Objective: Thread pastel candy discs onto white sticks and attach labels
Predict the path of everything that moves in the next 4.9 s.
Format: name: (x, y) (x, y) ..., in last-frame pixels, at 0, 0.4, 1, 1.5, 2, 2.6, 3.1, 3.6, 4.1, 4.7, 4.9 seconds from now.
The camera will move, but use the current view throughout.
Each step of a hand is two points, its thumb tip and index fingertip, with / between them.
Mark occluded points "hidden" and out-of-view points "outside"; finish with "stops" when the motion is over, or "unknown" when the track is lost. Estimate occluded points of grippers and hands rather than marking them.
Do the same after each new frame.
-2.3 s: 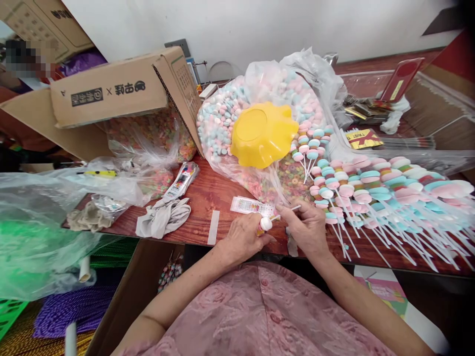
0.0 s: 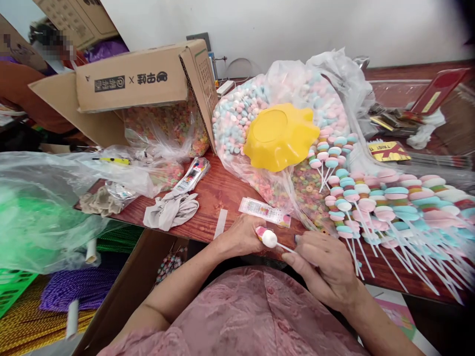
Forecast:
pastel candy skewer on white stick: (269, 238) (266, 235) (276, 230) (272, 237) (276, 226) (278, 243) (266, 257) (268, 230) (279, 228) (273, 246) (285, 250)
clear printed candy wrapper: (260, 232) (262, 236) (264, 232) (263, 246) (271, 232) (274, 253) (257, 263) (257, 239) (262, 246) (268, 255) (280, 258)
left hand: (273, 246)/(256, 243) (283, 249)/(268, 242) (273, 245)/(268, 233) (282, 251)/(284, 238) (278, 221)/(272, 225) (289, 233)/(284, 241) (281, 246)/(277, 258) (281, 226)/(282, 234) (278, 234)/(283, 237) (282, 240)/(279, 244) (292, 250)/(292, 258)
right hand: (289, 252)/(305, 272) (279, 228)/(287, 247) (294, 217)/(298, 229) (286, 213)/(286, 227) (287, 225)/(281, 217) (286, 222)/(286, 231) (289, 242)/(281, 244) (292, 226)/(279, 221) (336, 241)/(326, 237) (343, 267)/(337, 270) (345, 267)/(341, 263)

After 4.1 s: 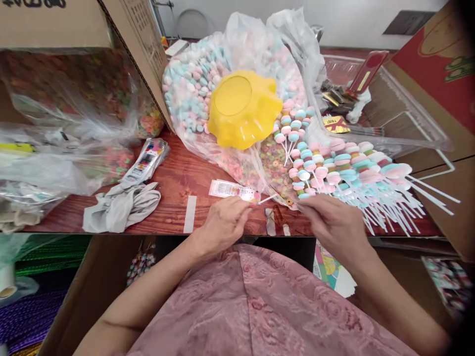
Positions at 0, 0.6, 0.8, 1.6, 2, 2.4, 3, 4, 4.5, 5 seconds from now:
pastel candy skewer on white stick: (251, 206) (246, 224) (258, 225) (251, 222) (262, 236) (237, 268) (260, 210) (186, 236) hidden hidden
clear printed candy wrapper: (235, 226) (242, 234) (253, 234) (245, 230) (237, 247) (226, 268) hidden hidden hidden hidden
gold twist tie: hidden hidden (311, 221) (261, 222) (260, 222) (260, 253) hidden (182, 248) hidden hidden
left hand: (250, 211)/(255, 214) (254, 217)/(252, 221) (264, 224)/(264, 231) (255, 220)/(254, 229) (269, 235)/(262, 244) (259, 280)/(255, 272) (264, 247)/(262, 242) (169, 240)/(182, 235) (232, 214)/(238, 207) (240, 197)/(245, 196)
right hand: (301, 207)/(292, 206) (304, 228)/(300, 231) (308, 228)/(305, 226) (266, 227)/(270, 211) (262, 236)/(266, 242) (274, 273)/(253, 271) (268, 211)/(265, 219) (174, 238)/(180, 246) (253, 194)/(248, 200) (294, 148)/(288, 149)

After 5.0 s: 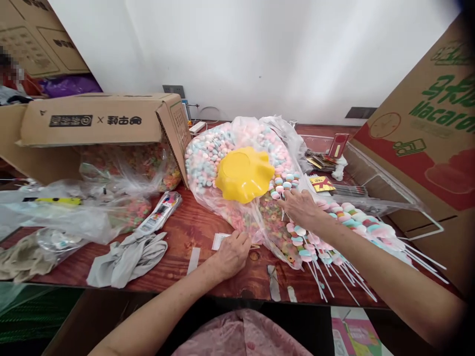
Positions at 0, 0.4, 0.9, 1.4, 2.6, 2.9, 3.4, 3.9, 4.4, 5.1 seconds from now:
pastel candy skewer on white stick: hidden hidden (287, 187) (291, 262) (282, 274) (284, 269) (287, 262) (281, 266) (275, 270) (261, 276)
clear printed candy wrapper: (225, 241) (225, 241) (237, 247) (239, 250) (238, 258) (237, 261) (235, 262) (243, 273) (243, 286) (237, 275)
left hand: (241, 252)/(246, 250) (239, 252)/(242, 253) (236, 253)/(242, 251) (235, 254)/(238, 257) (234, 261)/(235, 266) (233, 258)/(233, 262) (236, 259)/(234, 262) (245, 266)/(242, 271) (260, 308)/(258, 288) (260, 287)/(255, 273)
right hand: (287, 206)/(282, 206) (285, 203)/(280, 204) (295, 196)/(287, 195) (299, 262)/(296, 259) (292, 276)/(286, 273) unknown

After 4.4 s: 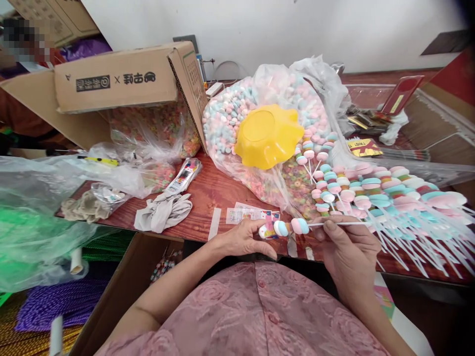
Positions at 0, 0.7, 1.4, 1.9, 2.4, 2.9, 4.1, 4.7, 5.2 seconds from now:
pastel candy skewer on white stick: (298, 226) (283, 229) (283, 231) (280, 230) (272, 231) (267, 228) (265, 228) (267, 219) (266, 220)
clear printed candy wrapper: (266, 232) (258, 224) (263, 227) (263, 229) (265, 232) (261, 229) (256, 227) (262, 220) (265, 229)
left hand: (279, 257)/(277, 242) (279, 241)/(274, 230) (281, 241)/(275, 234) (283, 246)/(277, 235) (278, 258)/(282, 223) (284, 253)/(280, 235) (277, 247)/(270, 237) (276, 239)/(279, 219) (269, 207)/(266, 214)
right hand: (325, 222)/(328, 222) (307, 232)/(305, 235) (308, 231)/(306, 235) (300, 224)/(298, 230) (282, 218)/(283, 225) (272, 215)/(275, 224) (275, 219)/(278, 229) (270, 212)/(270, 219) (263, 200)/(270, 207)

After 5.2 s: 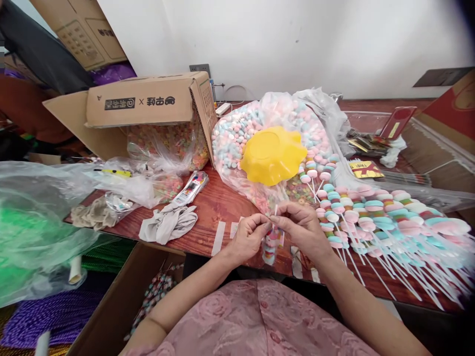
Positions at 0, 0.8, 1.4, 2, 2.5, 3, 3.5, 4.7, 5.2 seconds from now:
pastel candy skewer on white stick: (272, 237) (271, 242) (256, 243) hidden hidden (260, 256) (266, 256) (269, 246) (268, 248)
clear printed candy wrapper: (270, 246) (270, 253) (251, 254) hidden hidden (253, 264) (260, 264) (266, 263) (264, 259)
left hand: (275, 225)/(271, 232) (274, 233)/(280, 237) (270, 235)/(269, 242) (267, 249)/(266, 256) (267, 272)/(263, 282) (272, 252)/(268, 254) (279, 252)/(275, 254) (278, 234)/(276, 233) (277, 236)/(277, 236)
right hand: (269, 218)/(275, 225) (277, 228)/(273, 232) (281, 230)/(274, 224) (278, 242)/(273, 248) (272, 266)/(269, 276) (332, 268)/(326, 273) (329, 268)/(320, 269) (285, 253)/(282, 257) (288, 260)/(282, 263)

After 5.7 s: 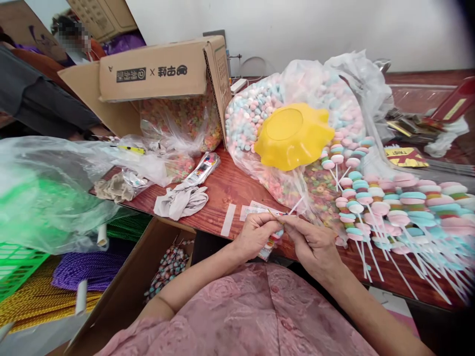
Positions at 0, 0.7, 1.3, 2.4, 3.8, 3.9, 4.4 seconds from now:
pastel candy skewer on white stick: (276, 233) (281, 232) (264, 271) hidden hidden hidden hidden
clear printed candy wrapper: (269, 246) (279, 236) (254, 267) hidden hidden hidden hidden
gold twist tie: (281, 220) (291, 227) (285, 263) hidden hidden hidden hidden
left hand: (285, 225)/(288, 227) (294, 228)/(291, 235) (287, 291)/(280, 278) (292, 237)/(297, 246) (190, 252)/(192, 244) (232, 245)/(236, 240) (271, 218)/(277, 221)
right hand: (287, 226)/(273, 218) (290, 230)/(290, 236) (302, 288)/(275, 286) unknown

